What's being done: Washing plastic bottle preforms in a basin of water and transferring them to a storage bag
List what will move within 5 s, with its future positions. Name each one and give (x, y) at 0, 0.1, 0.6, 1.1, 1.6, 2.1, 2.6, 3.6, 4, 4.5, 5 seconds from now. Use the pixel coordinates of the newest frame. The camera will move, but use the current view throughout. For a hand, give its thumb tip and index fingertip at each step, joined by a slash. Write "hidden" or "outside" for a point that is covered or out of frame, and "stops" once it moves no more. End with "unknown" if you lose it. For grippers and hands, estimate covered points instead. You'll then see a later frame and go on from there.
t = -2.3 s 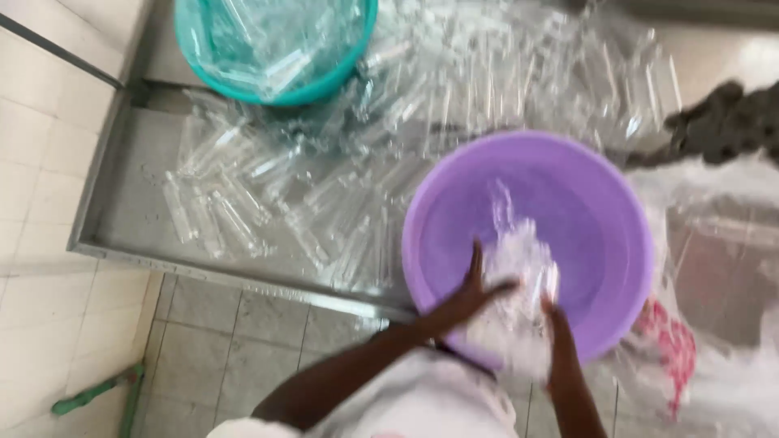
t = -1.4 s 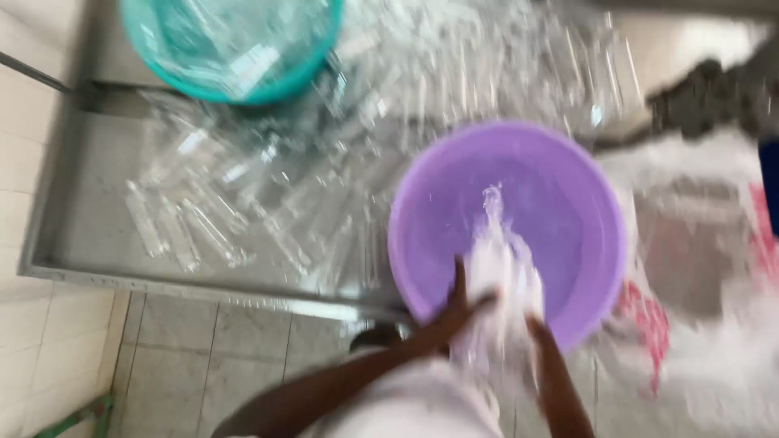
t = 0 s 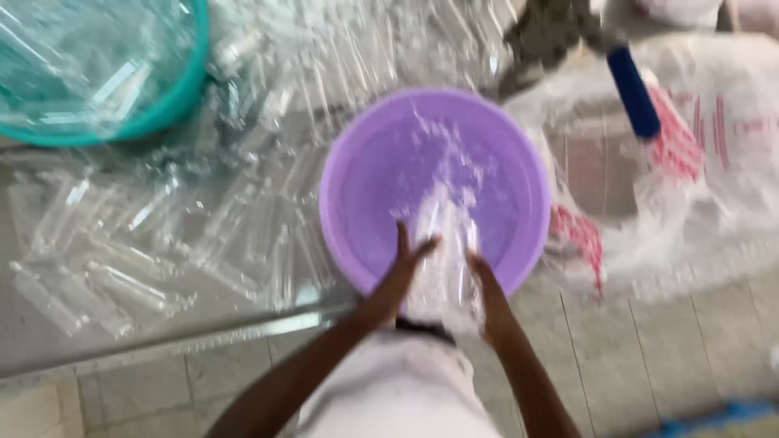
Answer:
bunch of clear plastic bottles: (443, 265) (452, 288) (450, 271) (450, 268) (431, 263) (349, 277) hidden hidden hidden hidden hidden
large white plastic bag with red print: (657, 164) (657, 164) (657, 164) (657, 164) (657, 164) (657, 164) (657, 164) (657, 164) (710, 128) outside outside
left hand: (430, 272)/(394, 224) (423, 289)/(399, 224) (425, 247)/(414, 218) (400, 287)/(395, 233) (393, 279)/(362, 225) (312, 263)/(313, 245) (261, 176)/(198, 146) (460, 183)/(455, 163) (632, 102)/(603, 107) (682, 9)/(669, 15) outside/(754, 43)
right hand: (483, 271)/(472, 255) (483, 268)/(464, 248) (493, 268)/(478, 247) (467, 318)/(512, 260) (514, 276)/(489, 242) (386, 266)/(391, 247) (326, 243)/(327, 205) (751, 160)/(772, 152) (770, 136)/(764, 136) outside outside

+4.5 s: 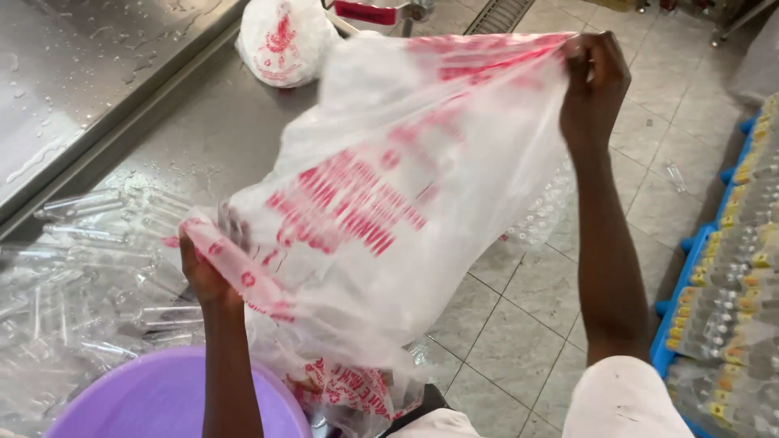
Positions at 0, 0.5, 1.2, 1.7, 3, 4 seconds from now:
large white plastic bag with red print: (377, 213) (357, 210) (385, 208) (391, 219) (386, 211) (386, 211)
bunch of clear plastic bottles: hidden hidden hidden hidden (338, 257) outside
left hand: (187, 228)/(206, 214) (331, 133)/(336, 133) (380, 196)/(383, 164) (403, 197)/(396, 178) (303, 241)/(316, 234) outside
right hand: (564, 67)/(554, 66) (479, 109)/(491, 91) (423, 211)/(411, 200) (412, 236)/(427, 231) (367, 223)/(358, 233) outside

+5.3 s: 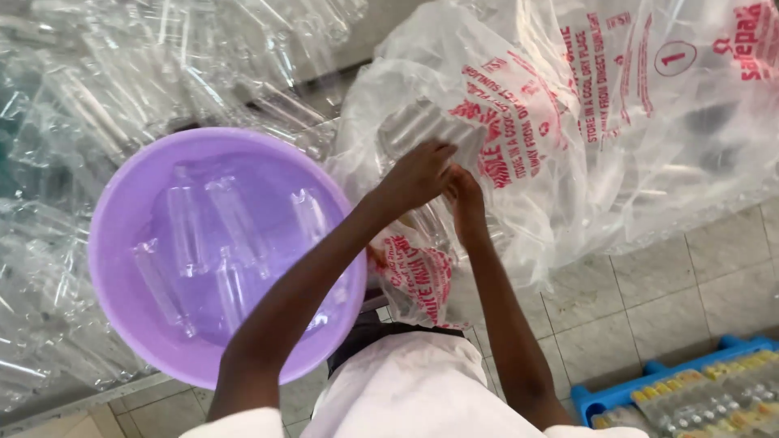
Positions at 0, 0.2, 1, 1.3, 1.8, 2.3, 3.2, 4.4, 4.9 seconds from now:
large white plastic bag with red print: (548, 134) (543, 145) (518, 172) stops
bunch of clear plastic bottles: hidden hidden (423, 191) (450, 211) (229, 342) (216, 309) (213, 312) hidden hidden
clear plastic bottle: hidden hidden hidden hidden hidden hidden hidden (143, 365) (177, 398)
clear plastic bottle: hidden hidden hidden hidden hidden hidden hidden (282, 314) (210, 420)
left hand: (451, 170)/(461, 151) (472, 137)/(481, 106) (443, 155)/(406, 130) (457, 225)/(412, 185) (219, 378)/(205, 301) (198, 335)/(146, 296) (177, 331)/(140, 296) (101, 366)/(129, 317) (121, 361)/(224, 345)
right hand: (453, 173)/(448, 165) (474, 145)/(470, 147) (462, 155)/(448, 158) (500, 199)/(476, 197) (248, 383)/(302, 290) (261, 320)/(277, 283) (253, 335)/(260, 309) (270, 357)/(307, 310) outside/(203, 397)

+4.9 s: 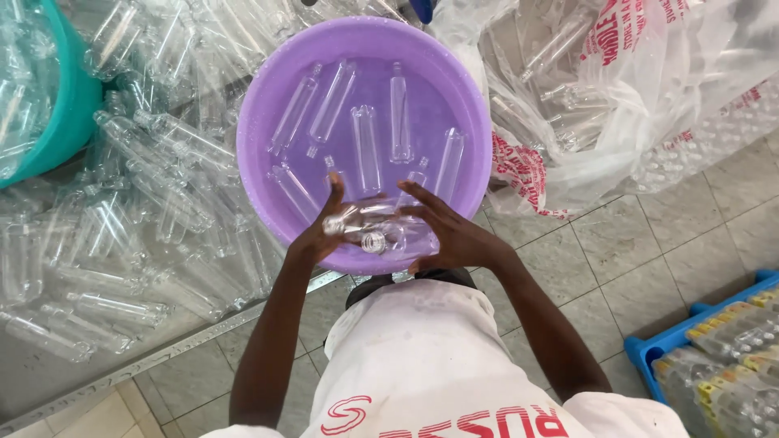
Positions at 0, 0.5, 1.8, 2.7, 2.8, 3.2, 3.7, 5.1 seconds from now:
clear plastic bottle: (365, 221) (419, 170) (413, 164) (455, 167) (461, 161) (411, 156) hidden hidden
clear plastic bottle: (397, 240) (439, 201) (428, 179) (454, 195) (455, 192) (397, 181) (393, 156) hidden
clear plastic bottle: (366, 148) (366, 148) (366, 148) (377, 146) (380, 178) (346, 149) (356, 166) hidden
left hand: (326, 176)/(382, 195) (361, 162)/(395, 174) (381, 217)/(367, 189) (391, 200)/(392, 157) (395, 192)/(377, 149) (365, 149)/(314, 128) (381, 189)/(343, 152) (359, 182)/(325, 153)
right hand: (408, 276)/(394, 212) (428, 225)/(436, 156) (436, 134)/(413, 131) (459, 169)/(454, 139) (453, 170)/(456, 135) (384, 165)/(386, 143) (364, 136)/(382, 118) (359, 130)/(367, 89)

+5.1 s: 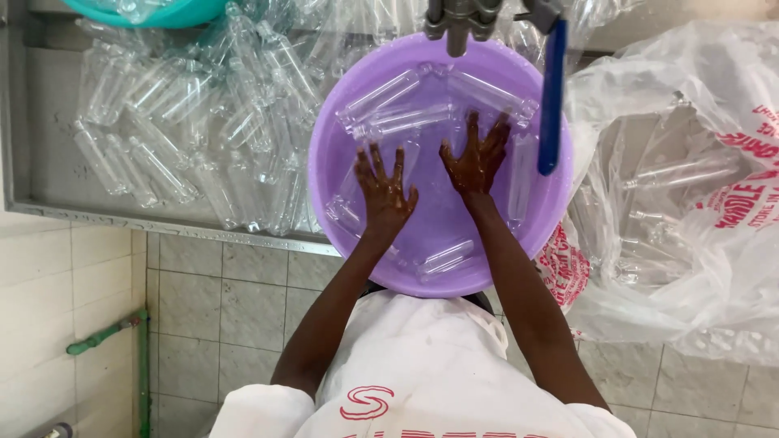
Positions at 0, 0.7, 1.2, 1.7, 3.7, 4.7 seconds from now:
left hand: (415, 190)/(400, 148) (442, 153)/(417, 121) (443, 151)/(427, 129) (424, 151)/(430, 141) (437, 157)/(428, 124) (438, 142)/(445, 142)
right hand: (444, 143)/(475, 111) (436, 155)/(473, 118) (440, 155)/(479, 117) (470, 137)/(485, 123) (446, 148)/(483, 134) (462, 149)/(491, 145)

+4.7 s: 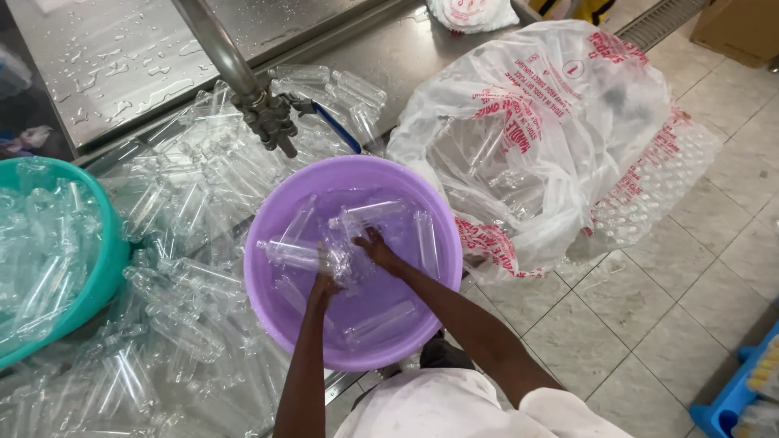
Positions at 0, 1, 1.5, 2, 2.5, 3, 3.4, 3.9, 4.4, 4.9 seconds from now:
bunch of clear plastic bottles: (344, 262) (359, 267) (380, 267) (396, 295) (384, 309) (330, 349) (301, 309) (301, 322) (276, 308) (256, 337)
left hand: (333, 253)/(339, 251) (335, 283)/(328, 260) (352, 259)/(324, 260) (371, 300)/(357, 290) (348, 313)/(346, 296) (289, 329)/(305, 313) (274, 313)/(279, 288) (244, 316)/(281, 294) (234, 352)/(229, 307) (184, 357)/(240, 322)
right hand: (344, 238)/(364, 225) (371, 254)/(382, 246) (402, 255)/(401, 262) (400, 271)/(393, 260) (403, 286)/(398, 272) (327, 307)/(355, 304) (309, 296)/(327, 294) (322, 301)/(334, 296) (315, 279)/(285, 281) (271, 312)/(281, 309)

